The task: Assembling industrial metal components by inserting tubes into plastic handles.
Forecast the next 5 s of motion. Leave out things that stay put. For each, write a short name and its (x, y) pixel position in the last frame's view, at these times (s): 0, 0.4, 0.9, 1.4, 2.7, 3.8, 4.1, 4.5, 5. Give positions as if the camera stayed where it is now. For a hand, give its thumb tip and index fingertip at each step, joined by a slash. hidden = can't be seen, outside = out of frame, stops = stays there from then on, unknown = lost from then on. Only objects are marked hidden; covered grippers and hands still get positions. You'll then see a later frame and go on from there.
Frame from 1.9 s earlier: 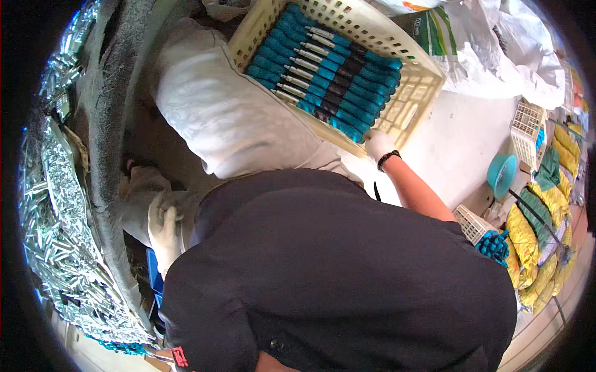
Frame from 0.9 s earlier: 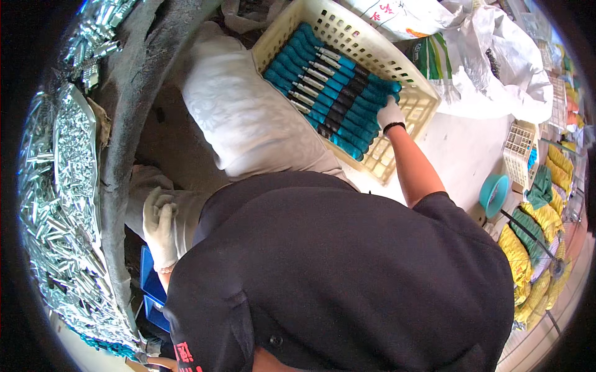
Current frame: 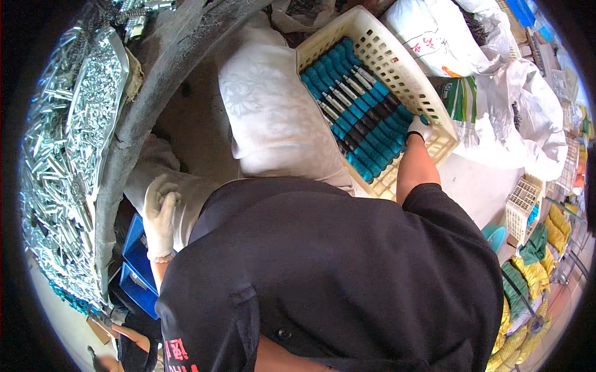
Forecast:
left hand: (172, 195)/(166, 177) (173, 190)/(167, 172) (179, 180)/(174, 162) (178, 182)/(174, 164) (182, 187)/(179, 172) (180, 183)/(176, 168) (179, 175)/(175, 157) (188, 184)/(181, 160) (122, 239)/(113, 231)
right hand: (416, 114)/(427, 121) (419, 112)/(427, 126) (417, 114)/(428, 134) (404, 113)/(405, 110) (392, 107)/(400, 111) (396, 122)/(398, 119) (398, 116)/(403, 108) (323, 44)/(316, 35) (69, 72)/(75, 45)

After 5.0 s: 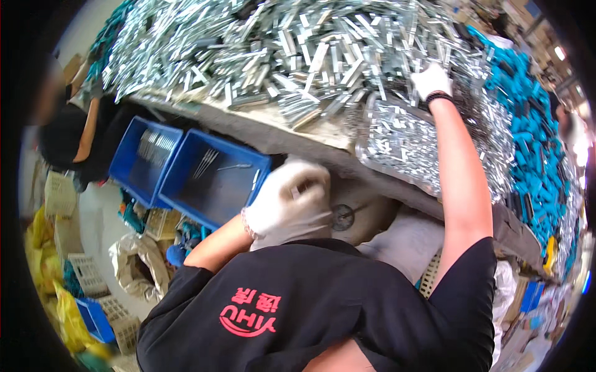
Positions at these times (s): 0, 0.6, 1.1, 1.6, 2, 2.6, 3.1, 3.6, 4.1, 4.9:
slotted metal tube: hidden (282, 110) (357, 218) (337, 211) (341, 209) (340, 218) (298, 201) (263, 187) (236, 176) (344, 231)
stepped metal rod: hidden (440, 152) (400, 219) hidden hidden hidden hidden hidden hidden hidden
left hand: (318, 190)/(321, 176) (291, 121)/(282, 106) (350, 239)/(351, 214) (346, 226)/(345, 207) (345, 220)/(344, 205) (316, 213)/(311, 215) (254, 196)/(264, 188) (203, 165)/(201, 166) (231, 185)/(230, 186) (325, 240)/(332, 226)
right hand: (410, 73)/(425, 70) (467, 167)/(465, 153) (401, 221)/(398, 216) (431, 155)/(439, 150) (465, 180)/(467, 173) (383, 232)/(382, 218) (332, 213)/(331, 193) (369, 220)/(365, 211) (341, 224)/(337, 211) (414, 236)/(415, 232)

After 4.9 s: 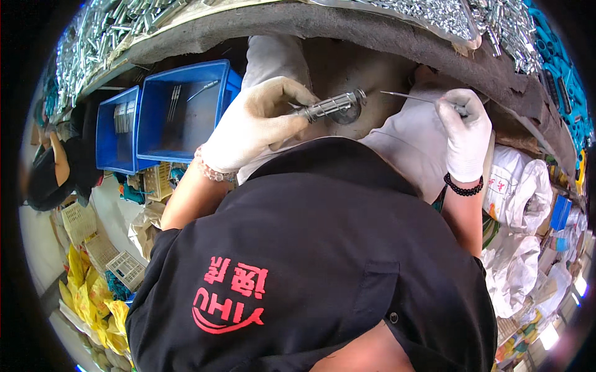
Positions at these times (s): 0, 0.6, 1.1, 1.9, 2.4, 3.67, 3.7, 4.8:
slotted metal tube: (328, 106) (331, 114) (339, 115) (343, 108) (349, 98) (328, 108) (327, 111) (303, 128)
thin metal firing pin: (424, 100) (386, 103) (394, 104) (384, 97) hidden hidden hidden hidden
teal plastic sleeve: hidden hidden hidden hidden hidden (427, 120) (428, 117) (356, 118)
left hand: (302, 124)/(308, 104) (312, 126)/(309, 117) (311, 129)/(313, 116) (321, 116)/(321, 107) (324, 107)/(327, 94) (311, 102)/(316, 106) (312, 104)/(315, 109) (318, 100)/(324, 101)
right hand: (435, 105)/(437, 101) (371, 106)/(380, 100) (377, 108)/(384, 102) (399, 90)/(394, 85) (549, 92)/(549, 89) (442, 119)/(441, 101) (443, 116)/(442, 102) (368, 116)/(366, 106)

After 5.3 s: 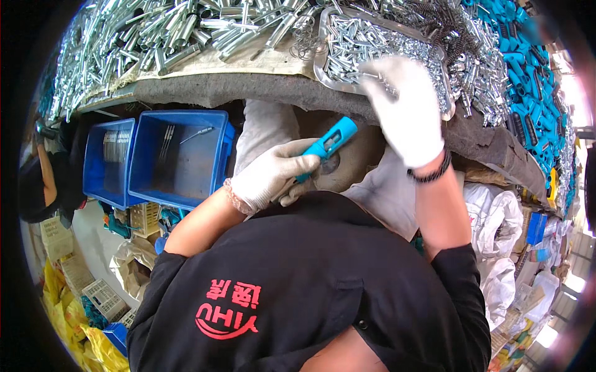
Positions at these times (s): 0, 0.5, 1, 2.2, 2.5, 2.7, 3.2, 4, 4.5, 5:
slotted metal tube: (284, 189) (277, 195) (279, 198) (299, 195) (308, 189) (302, 186) (308, 184) (299, 184) (293, 184) (298, 196)
teal plastic sleeve: (325, 148) (313, 150) (315, 159) (345, 152) (349, 139) (344, 137) (343, 127) (349, 125) (315, 120) (333, 128)
small metal pin: (371, 74) (326, 140) hidden hidden hidden hidden hidden hidden hidden hidden
left hand: (323, 156)/(333, 157) (311, 160)/(315, 167) (311, 170)/(319, 166) (332, 163)/(342, 146) (347, 151)/(348, 129) (344, 149)/(344, 129) (333, 130)/(346, 121) (338, 142)/(340, 128) (301, 104)/(329, 122) (311, 109)/(351, 135)
right hand: (363, 87)/(364, 77) (341, 134)/(340, 128) (330, 152)/(334, 146) (434, 114)/(436, 109) (431, 99)/(433, 94) (433, 103)/(438, 92) (418, 91)/(419, 86) (346, 153)/(352, 151) (425, 77)/(423, 73) (341, 143)/(352, 138)

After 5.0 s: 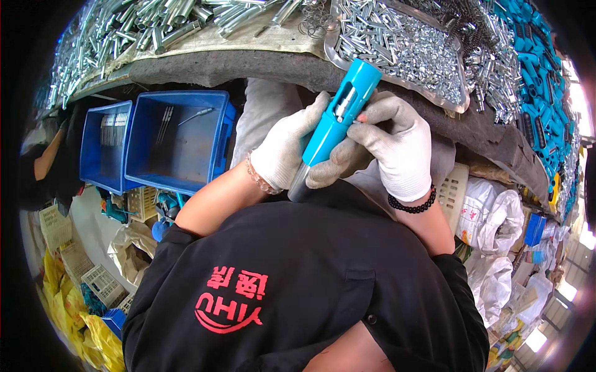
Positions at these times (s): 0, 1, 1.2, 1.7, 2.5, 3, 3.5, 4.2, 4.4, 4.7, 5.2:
slotted metal tube: (301, 184) (316, 111) (315, 102) (244, 152) (218, 171) hidden hidden hidden hidden hidden hidden
teal plastic sleeve: (341, 112) (277, 44) (280, 40) (219, 95) (224, 104) (341, 135) (356, 150) (365, 129) (364, 134) (344, 136) (347, 142)
black grip sleeve: hidden hidden hidden (97, 12) (266, 5) (409, 101) (382, 123) (390, 103) (392, 105) (371, 101) (373, 110)
left hand: (316, 90)/(360, 120) (255, 35)/(297, 38) (259, 33)/(289, 29) (202, 92)/(228, 86) (201, 102)/(243, 104) (335, 130)/(343, 143) (372, 118)/(380, 132) (386, 112)/(379, 117) (390, 113)/(385, 119) (371, 107)/(367, 118) (370, 118)/(365, 127)
right hand: (349, 128)/(361, 124) (298, 123)/(300, 131) (317, 98)/(312, 105) (234, 43)/(229, 31) outside (417, 118)/(425, 77) (395, 127)/(399, 84) (456, 75)/(461, 69) (467, 61)/(466, 67) (490, 74)/(486, 69) (504, 88)/(502, 92)

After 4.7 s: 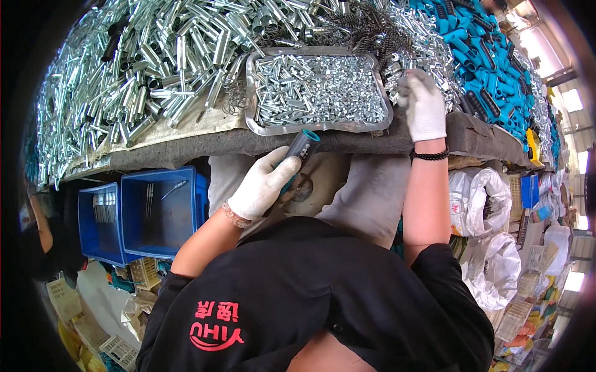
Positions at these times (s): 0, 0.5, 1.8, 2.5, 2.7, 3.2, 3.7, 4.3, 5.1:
teal plastic sleeve: (285, 186) (290, 190) (291, 196) (298, 187) (291, 184) (285, 185) (269, 196) (268, 217) (269, 204)
black grip sleeve: (300, 150) (306, 155) (306, 161) (323, 178) (310, 172) (303, 169) (292, 181) (293, 211) (292, 194)
dark coil spring: hidden hidden hidden (351, 170) (337, 159) (326, 151) (317, 161) hidden hidden
teal pistol-grip handle: hidden hidden hidden hidden hidden hidden (367, 150) (348, 200) (359, 181)
left hand: (298, 156)/(303, 163) (302, 164)/(305, 172) (301, 174)/(306, 178) (318, 191)/(321, 176) (315, 188)/(308, 167) (300, 186)/(302, 173) (298, 201)/(290, 177) (294, 235)/(293, 211) (297, 216)/(284, 188)
right hand: (413, 74)/(410, 71) (435, 80)/(436, 85) (434, 90)/(433, 89) (364, 166)/(360, 155) (385, 138)/(382, 126) (479, 83)/(483, 70) (378, 168)/(379, 115) (363, 223)/(351, 187) (366, 199)/(365, 150)

